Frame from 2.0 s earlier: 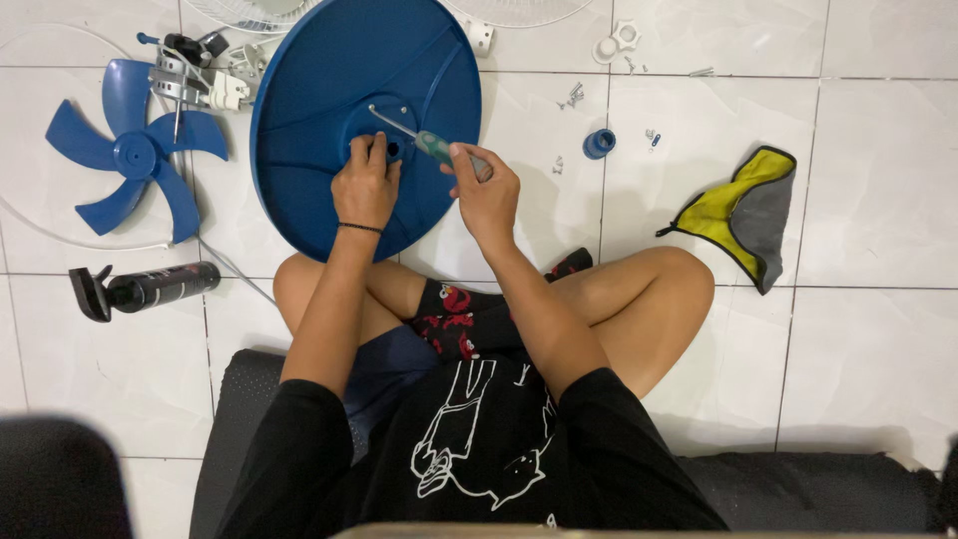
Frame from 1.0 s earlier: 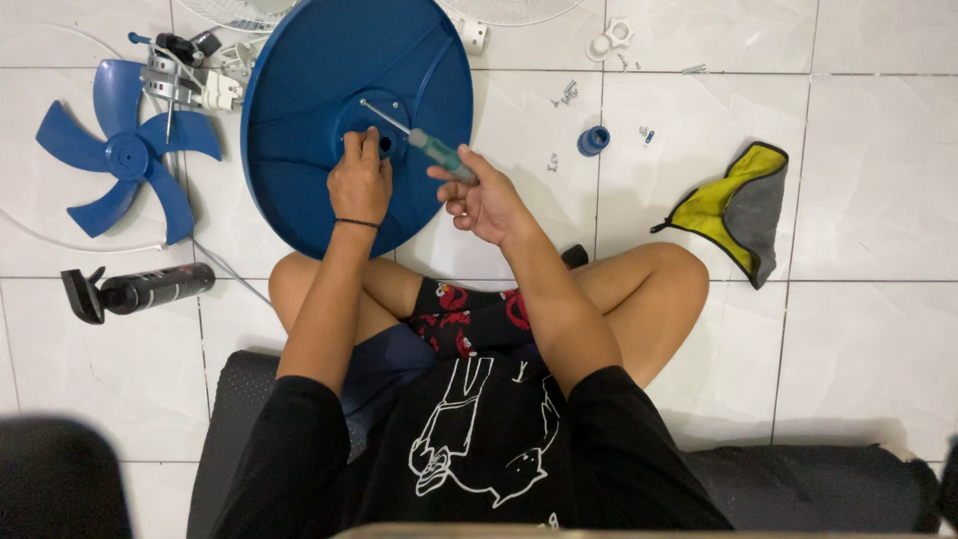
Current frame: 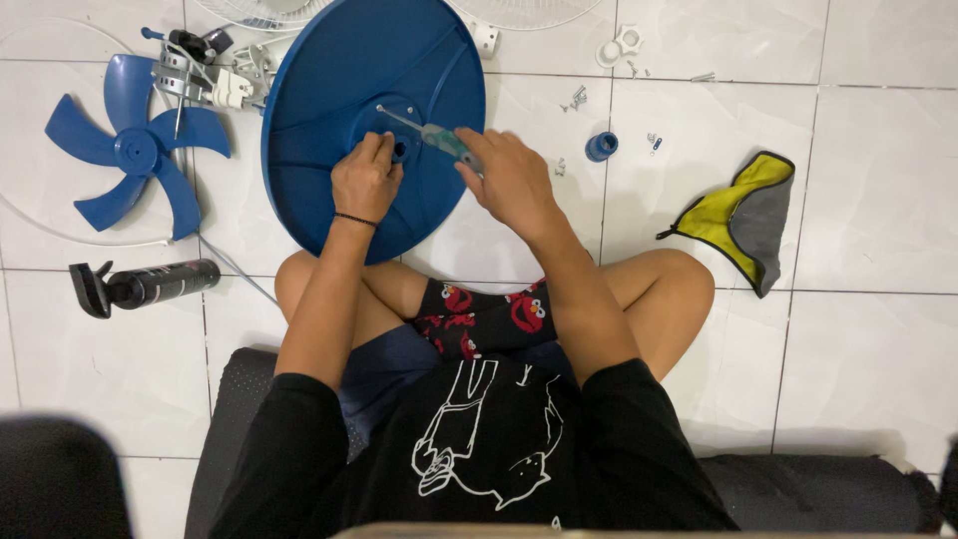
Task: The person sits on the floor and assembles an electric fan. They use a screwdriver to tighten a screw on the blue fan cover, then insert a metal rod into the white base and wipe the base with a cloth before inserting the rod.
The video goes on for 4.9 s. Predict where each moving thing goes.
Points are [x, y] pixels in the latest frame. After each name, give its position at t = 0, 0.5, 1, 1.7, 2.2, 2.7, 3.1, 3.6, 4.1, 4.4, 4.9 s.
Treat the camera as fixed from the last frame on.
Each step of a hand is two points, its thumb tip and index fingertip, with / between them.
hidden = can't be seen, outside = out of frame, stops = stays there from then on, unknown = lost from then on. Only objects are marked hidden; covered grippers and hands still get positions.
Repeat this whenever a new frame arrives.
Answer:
green-handled screwdriver: [436, 136] [436, 143] [434, 144] [436, 138] [437, 142] [436, 135] [437, 116] [438, 94] [436, 94] [439, 94] [432, 103]
round blue fan base: [374, 127] [376, 126] [375, 124] [375, 123] [376, 126] [373, 121] [378, 110] stops
small silver screw: [379, 108] [382, 108] [381, 109] [381, 108] [383, 109] [381, 104] [376, 81] [369, 61] [372, 66] [373, 74] [369, 82]
left hand: [390, 159]/[389, 133] [394, 161]/[391, 134] [393, 158]/[390, 134] [394, 158]/[390, 133] [395, 160]/[390, 134] [394, 158]/[388, 129] [396, 139]/[390, 109] [393, 118]/[388, 86] [395, 118]/[389, 87] [397, 121]/[392, 91] [394, 105]/[386, 107]
right hand: [457, 165]/[458, 130] [461, 135]/[470, 171] [453, 173]/[446, 148] [448, 164]/[458, 142] [456, 142]/[464, 155] [442, 153]/[459, 130] [458, 120]/[463, 116] [454, 111]/[462, 93] [469, 87]/[474, 98] [454, 106]/[477, 78] [450, 121]/[473, 91]

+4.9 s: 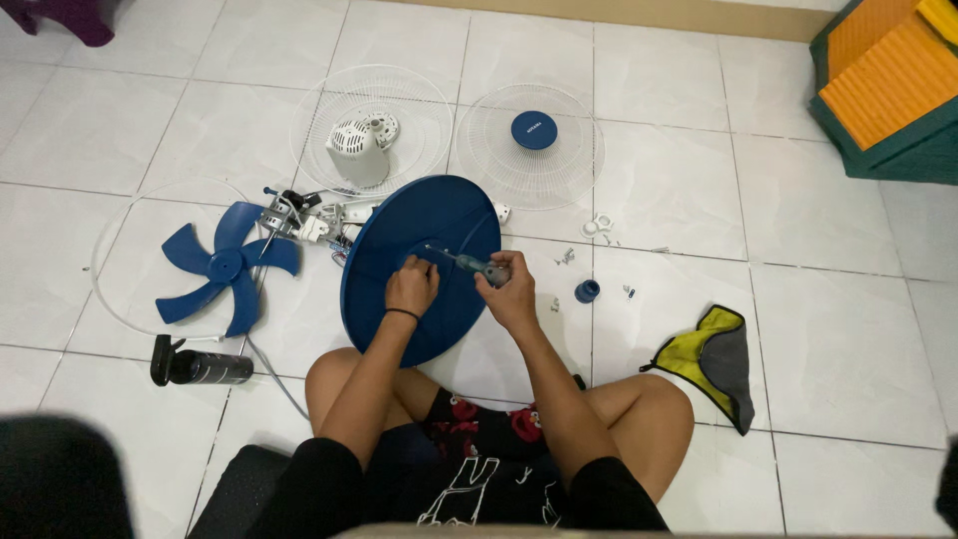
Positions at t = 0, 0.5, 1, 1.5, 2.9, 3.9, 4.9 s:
green-handled screwdriver: [467, 262] [465, 267] [464, 260] [463, 263] [624, 342] [497, 307] [470, 290]
round blue fan base: [421, 271] [416, 268] [417, 258] [412, 262] [378, 278] [396, 277] [392, 283]
small silver screw: [428, 246] [430, 249] [426, 240] hidden [536, 331] hidden hidden
left hand: [435, 268]/[428, 270] [426, 266]/[423, 242] [427, 257]/[418, 242] [420, 253]/[420, 245] [532, 334]/[533, 329] [431, 296]/[436, 269] [421, 302]/[427, 276]
right hand: [478, 274]/[495, 258] [478, 274]/[491, 266] [478, 270]/[491, 262] [473, 274]/[487, 264] [666, 340]/[658, 349] [516, 314]/[510, 318] [485, 294]/[482, 306]

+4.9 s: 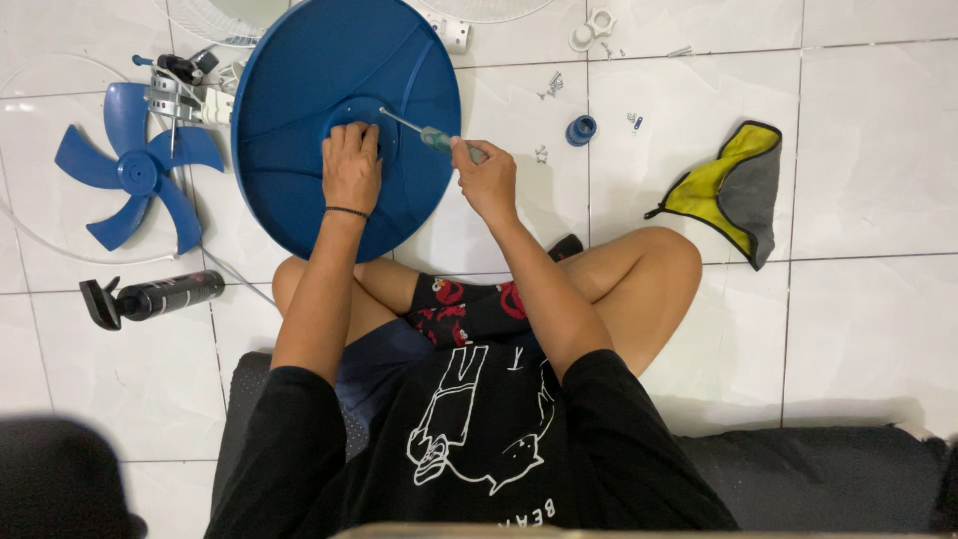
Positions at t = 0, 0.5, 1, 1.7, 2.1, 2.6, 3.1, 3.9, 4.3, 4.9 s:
right hand: [452, 140]/[454, 152] [450, 139]/[447, 154] [449, 138]/[449, 157] [458, 155]/[445, 129] [450, 156]/[456, 128] [452, 144]/[460, 159] [445, 149]/[452, 135] [445, 160]/[441, 139] [453, 133]/[465, 141] [446, 153]/[452, 133]

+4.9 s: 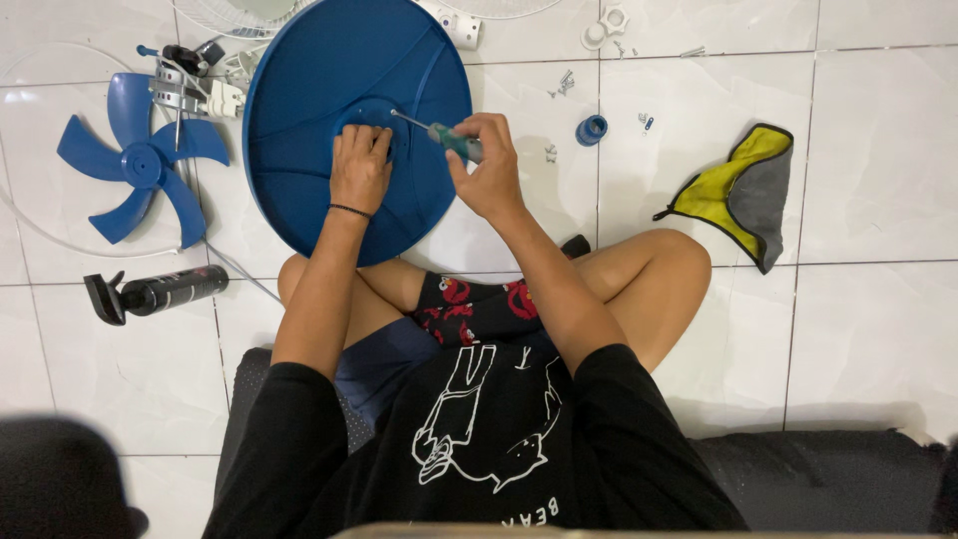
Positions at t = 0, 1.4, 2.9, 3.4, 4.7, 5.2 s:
green-handled screwdriver: [440, 133] [439, 134] [562, 168] [587, 188] [636, 179] [618, 154]
round blue fan base: [356, 130] [356, 132] [368, 126] [395, 131] [415, 113] [415, 113]
small silver screw: [394, 112] [392, 114] hidden hidden hidden [547, 154]
left hand: [385, 157]/[389, 127] [387, 156]/[390, 127] [396, 159]/[398, 124] [412, 166]/[418, 132] [547, 175]/[543, 171] [548, 157]/[544, 154]
right hand: [453, 150]/[460, 130] [453, 139]/[471, 119] [589, 185]/[599, 180] [616, 200]/[624, 195] [665, 178]/[665, 177] [642, 156]/[649, 153]

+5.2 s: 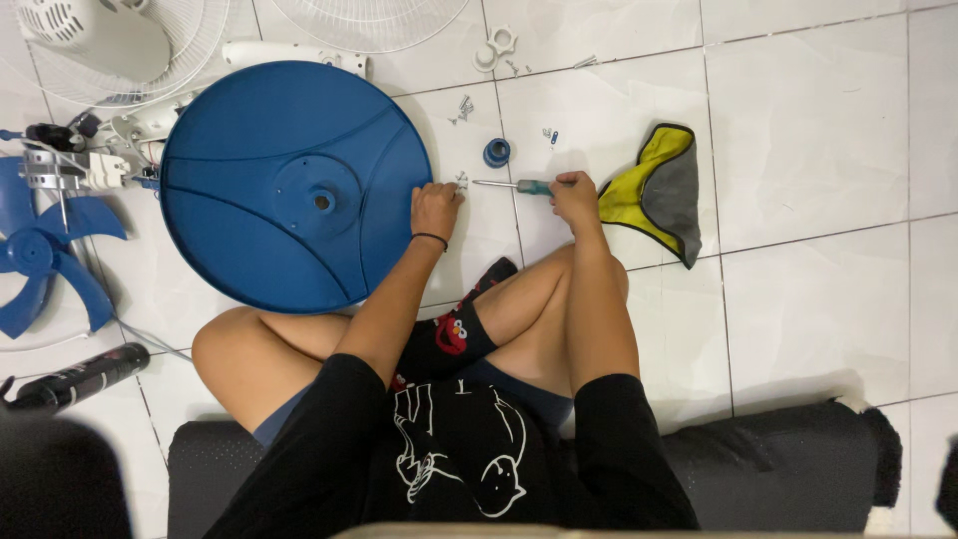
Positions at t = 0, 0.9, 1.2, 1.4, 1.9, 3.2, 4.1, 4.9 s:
green-handled screwdriver: [527, 186] [529, 186] [506, 196] stops
round blue fan base: [295, 187] [295, 187] [290, 185] [269, 196] [353, 197] outside [431, 30] [431, 30]
white conical stand column: hidden hidden [10, 308] [10, 308] [10, 308] [10, 308] outside [104, 320]
left hand: [460, 197]/[455, 195] [244, 274]/[173, 278] [243, 266]/[238, 268] [252, 291]/[242, 295] [361, 317]/[333, 306] [371, 241]/[295, 208] [369, 238]/[290, 201] [351, 216]/[306, 188]
right hand: [550, 184]/[557, 180] [546, 170]/[552, 170] [419, 244]/[415, 228] [358, 281]/[354, 240] [444, 231]/[451, 199] outside [285, 190]/[305, 158] [404, 196]/[405, 200]

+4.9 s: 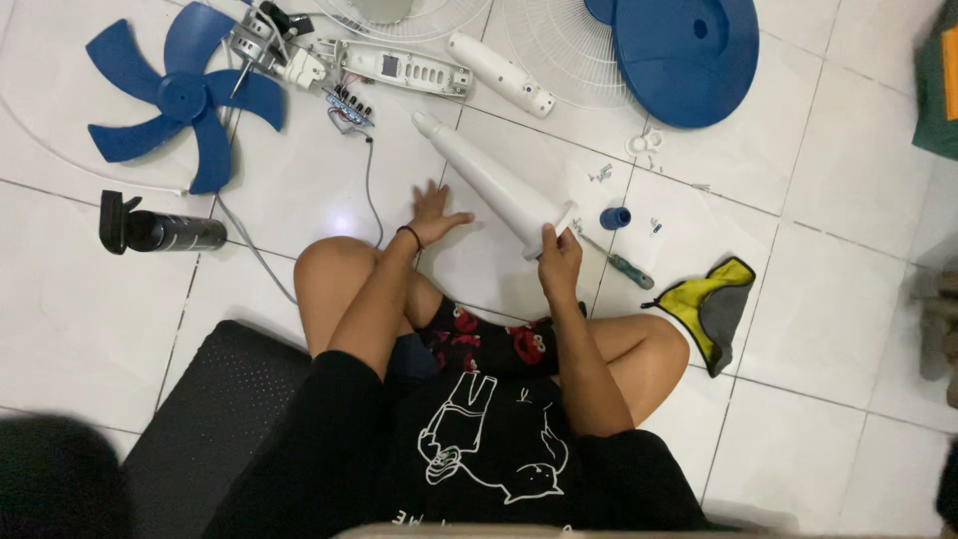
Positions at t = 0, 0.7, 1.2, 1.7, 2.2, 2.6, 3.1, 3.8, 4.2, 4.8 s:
white conical stand column: [501, 187] [536, 232] [533, 230] [530, 203] [542, 203] [535, 205] [331, 105] [488, 150] [487, 147] [483, 124]
metal rod: hidden hidden hidden hidden hidden hidden [482, 226] [506, 177] [504, 179] [503, 169]
left hand: [477, 219]/[440, 180] [395, 164]/[447, 174] [410, 165]/[435, 156] [429, 142]/[450, 153] [441, 164]/[462, 151] [454, 164]/[468, 169] [229, 42]/[271, 45] [438, 164]/[419, 127] [437, 166]/[423, 130] [440, 163]/[411, 112]
right hand: [547, 224]/[539, 228] [503, 275]/[517, 253] [439, 255]/[440, 242] [450, 250]/[452, 228] [444, 247]/[446, 241] [442, 250]/[448, 250] [496, 295]/[503, 292] [513, 249]/[522, 234] [508, 208]/[520, 192] [482, 219]/[493, 222]

